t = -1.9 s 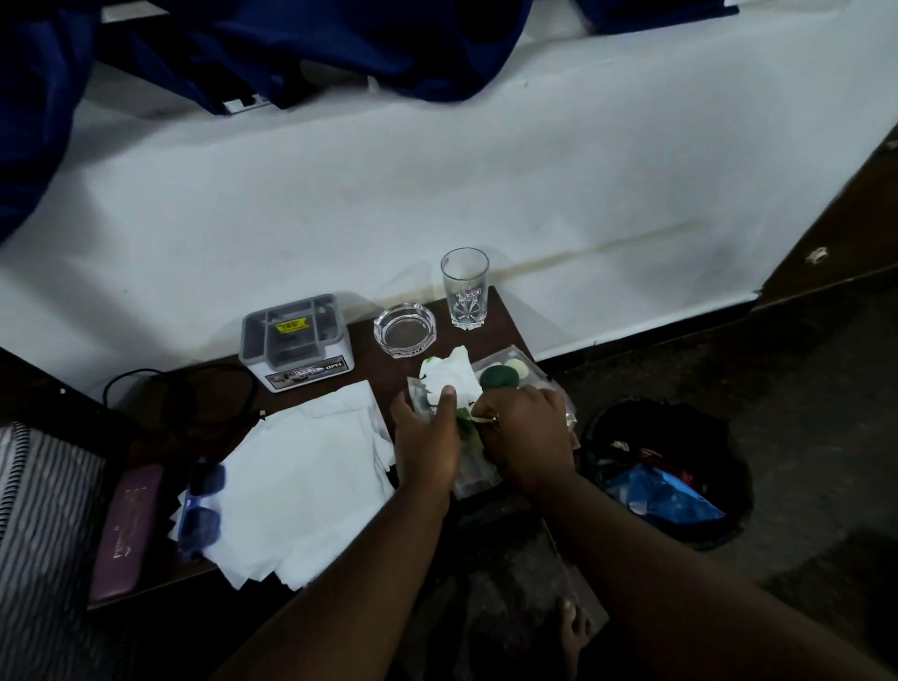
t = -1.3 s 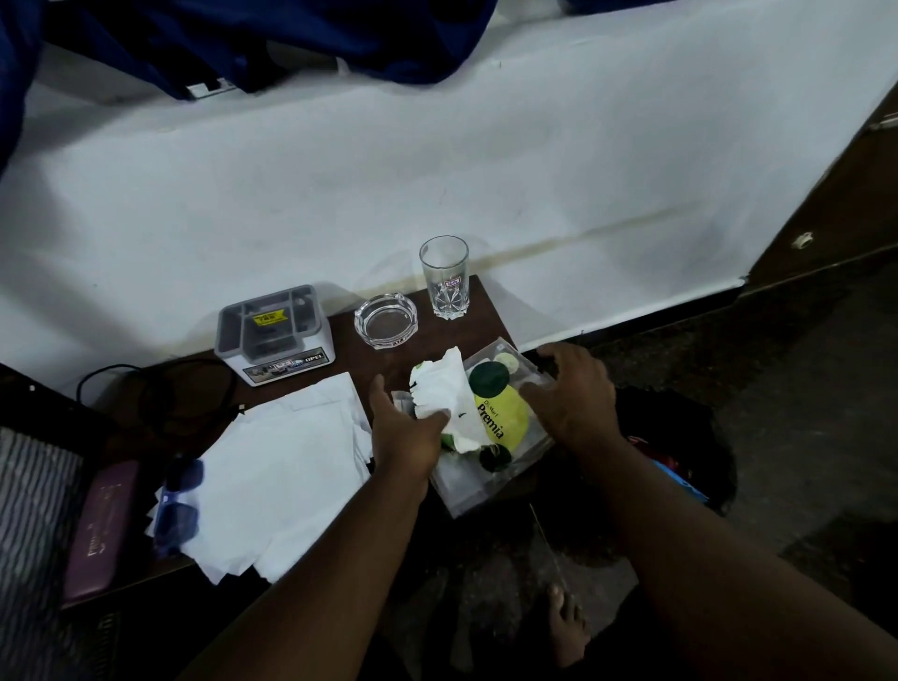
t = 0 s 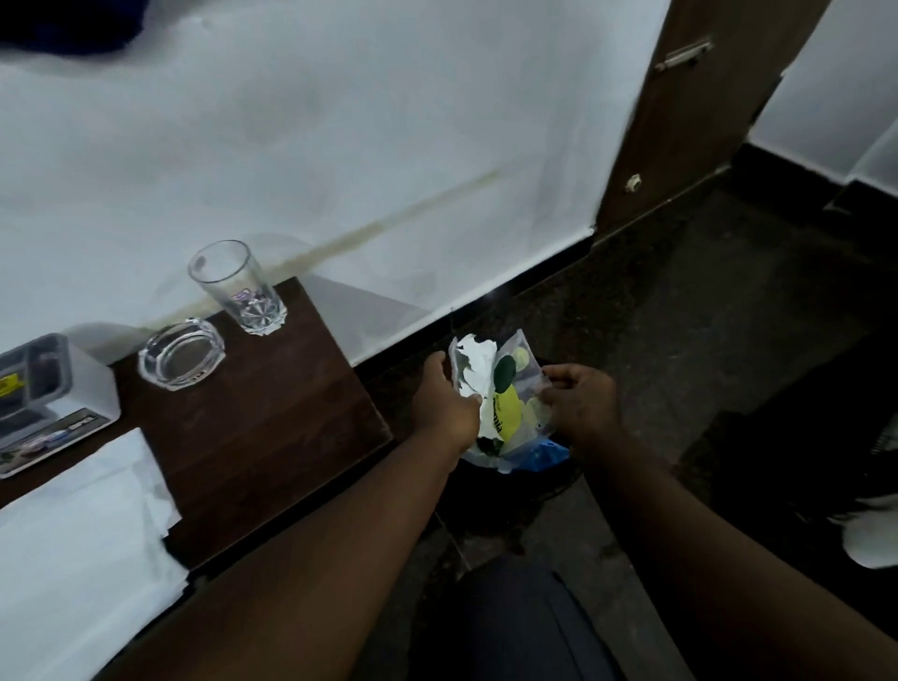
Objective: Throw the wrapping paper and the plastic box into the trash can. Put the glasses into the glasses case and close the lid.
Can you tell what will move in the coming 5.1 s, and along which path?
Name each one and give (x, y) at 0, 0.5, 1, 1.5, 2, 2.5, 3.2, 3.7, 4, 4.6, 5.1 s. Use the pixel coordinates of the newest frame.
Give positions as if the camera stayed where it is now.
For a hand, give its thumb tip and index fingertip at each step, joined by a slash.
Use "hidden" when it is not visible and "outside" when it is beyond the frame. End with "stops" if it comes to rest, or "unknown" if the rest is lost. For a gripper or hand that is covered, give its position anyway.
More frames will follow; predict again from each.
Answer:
clear plastic box with wrapping paper: (497, 397) (494, 427) stops
left hand: (478, 395)/(441, 351) (479, 424)/(448, 386) (474, 441)/(444, 379) (217, 479)/(179, 389) outside outside outside outside outside outside outside
right hand: (539, 395)/(534, 383) (530, 418)/(533, 405) (500, 400)/(501, 379) (225, 442)/(218, 403) outside outside outside outside outside outside outside

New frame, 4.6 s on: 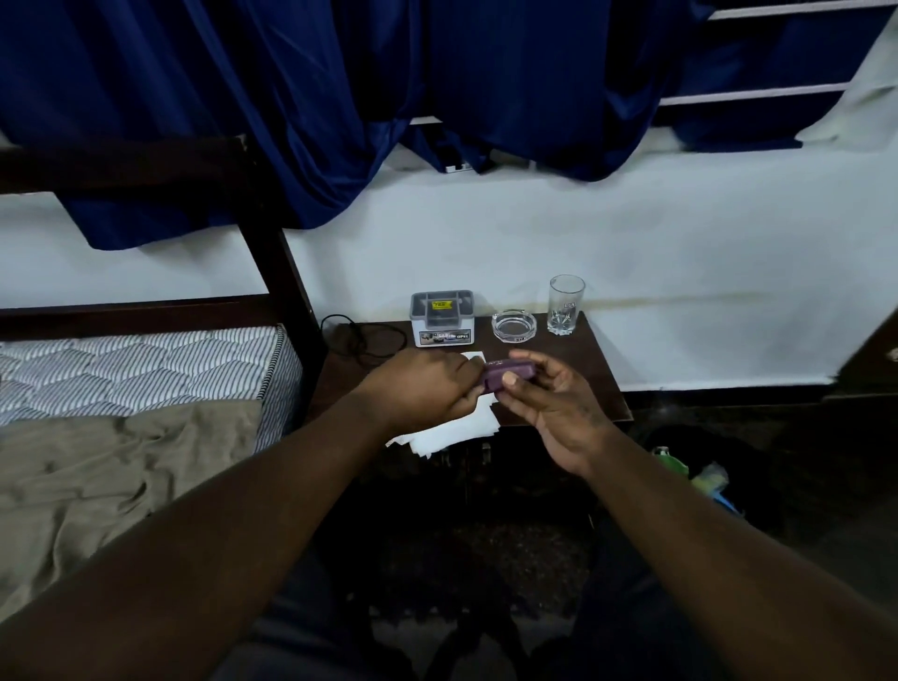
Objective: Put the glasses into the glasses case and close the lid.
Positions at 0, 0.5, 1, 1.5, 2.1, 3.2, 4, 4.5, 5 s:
purple glasses case: (494, 375) (483, 368) (471, 356) (420, 375) (317, 402) (310, 390) (442, 354) (472, 334) (488, 317)
blue-framed glasses: (370, 397) (370, 397) (370, 397) (370, 397) (370, 397) (372, 367) (443, 350) (478, 345) (489, 331)
left hand: (479, 383)/(473, 367) (470, 372)/(472, 333) (421, 351)/(432, 341) (364, 360)/(392, 366) (258, 392)/(276, 406) (254, 382)/(267, 385) (388, 323)/(412, 330) (421, 300)/(448, 311) (432, 288)/(458, 298)
right hand: (504, 381)/(509, 356) (513, 378)/(513, 348) (505, 374)/(500, 349) (453, 395)/(459, 351) (387, 380)/(383, 383) (380, 352)/(374, 358) (451, 332)/(444, 337) (484, 330)/(478, 332) (543, 307)/(546, 285)

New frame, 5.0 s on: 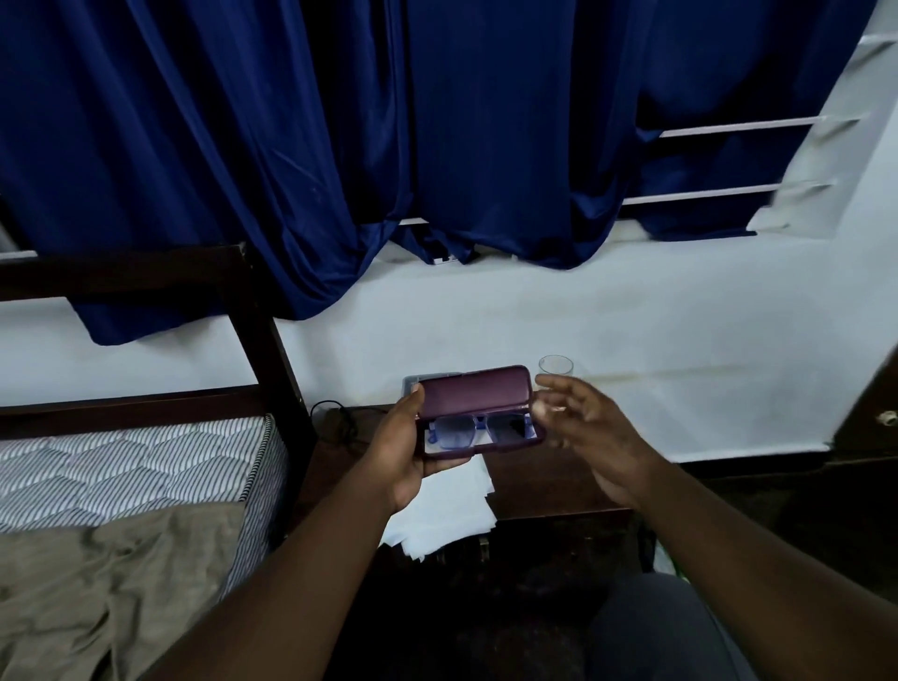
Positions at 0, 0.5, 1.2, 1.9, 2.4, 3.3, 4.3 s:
purple glasses case: (478, 411) (483, 412) (484, 421) (492, 424) (471, 427) (372, 450) (310, 495)
left hand: (422, 389)/(448, 396) (418, 382)/(457, 395) (445, 396)/(457, 400) (455, 427)/(462, 405) (439, 432)/(440, 413) (343, 472)/(344, 462) (308, 520)/(301, 525)
right hand: (532, 409)/(534, 383) (519, 449)/(516, 408) (530, 445)/(520, 423) (532, 433)/(520, 416) (512, 416)/(504, 403) (401, 422)/(398, 420) (318, 464)/(326, 461)

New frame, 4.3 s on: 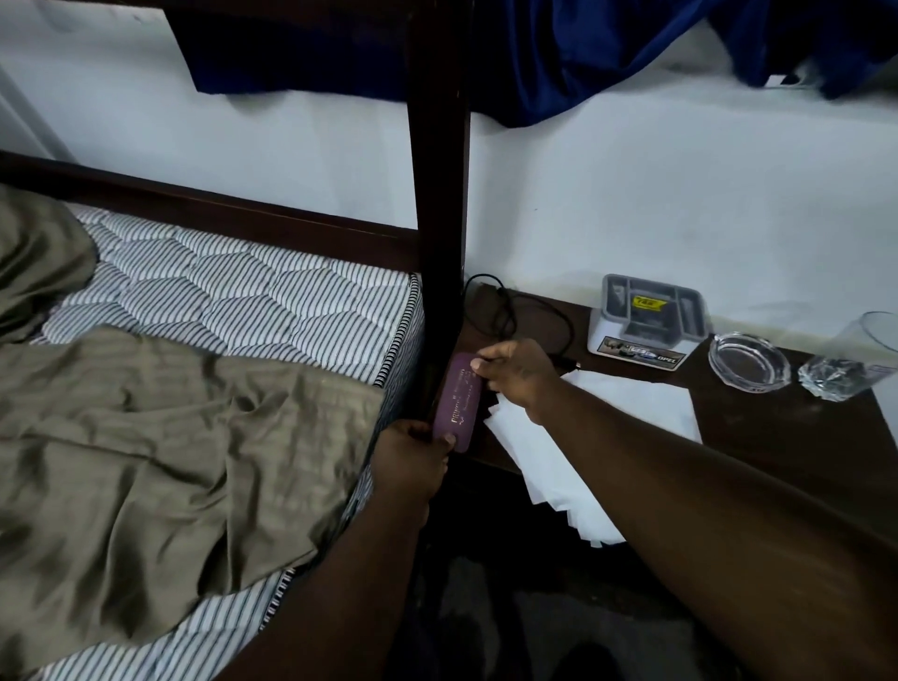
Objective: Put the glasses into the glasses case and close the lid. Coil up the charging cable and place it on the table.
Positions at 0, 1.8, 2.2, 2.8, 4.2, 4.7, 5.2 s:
black charging cable: (514, 315) hidden (518, 282) (645, 250) hidden hidden hidden

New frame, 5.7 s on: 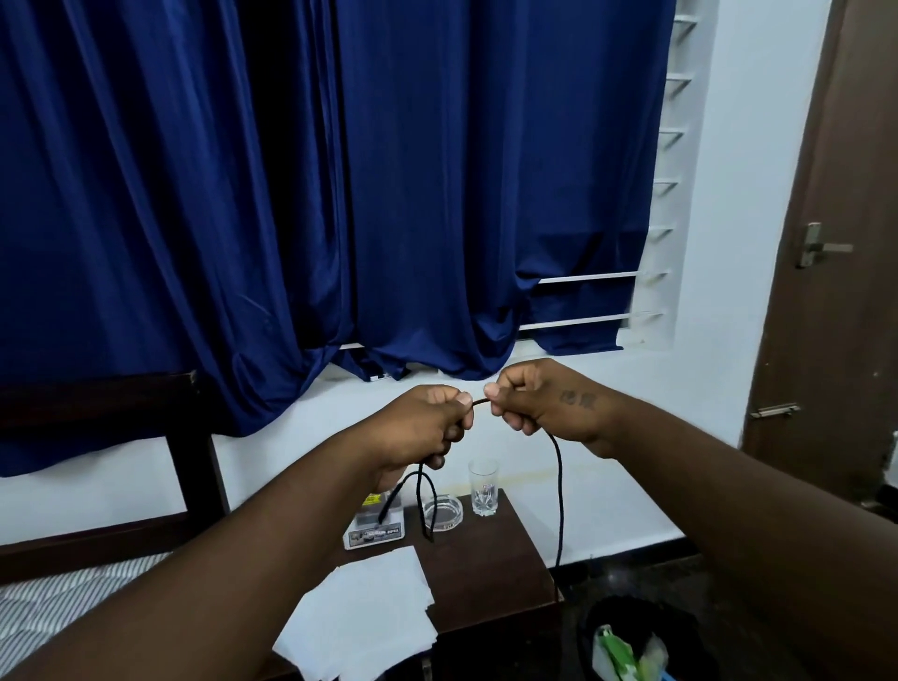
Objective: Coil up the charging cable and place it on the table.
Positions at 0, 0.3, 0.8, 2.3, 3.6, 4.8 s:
black charging cable: (480, 402) (471, 401) (472, 397) (464, 378) (474, 396) (429, 396)
left hand: (471, 395)/(469, 423) (468, 394)/(467, 424) (461, 389)/(458, 418) (450, 369)/(446, 399) (449, 361)/(449, 391) (410, 320)/(425, 344)
right hand: (483, 385)/(496, 412) (469, 390)/(478, 415) (481, 386)/(486, 410) (473, 370)/(477, 397) (460, 368)/(461, 389) (437, 402)/(422, 428)

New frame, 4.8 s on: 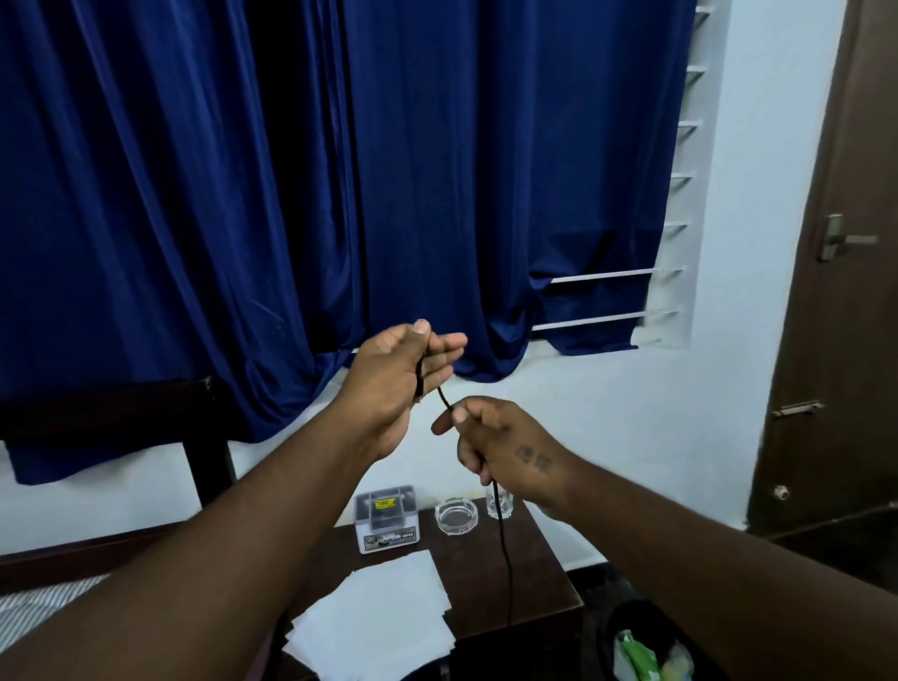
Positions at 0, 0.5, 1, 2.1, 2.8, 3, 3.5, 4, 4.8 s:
black charging cable: (445, 400) (459, 407) (451, 404) (437, 408) (433, 409) (425, 412) (439, 419) (451, 415) (442, 397)
left hand: (425, 323)/(441, 348) (455, 384)/(467, 417) (456, 365)/(470, 385) (441, 382)/(456, 406) (424, 358)/(439, 374) (424, 367)/(437, 386) (441, 394)/(445, 422) (453, 372)/(463, 394) (444, 386)/(444, 415)
right hand: (454, 407)/(438, 433) (462, 394)/(467, 413) (473, 362)/(475, 378) (452, 381)/(462, 397) (446, 428)/(431, 446) (434, 438)/(424, 457) (442, 404)/(461, 419) (481, 371)/(472, 379) (447, 423)/(457, 447)

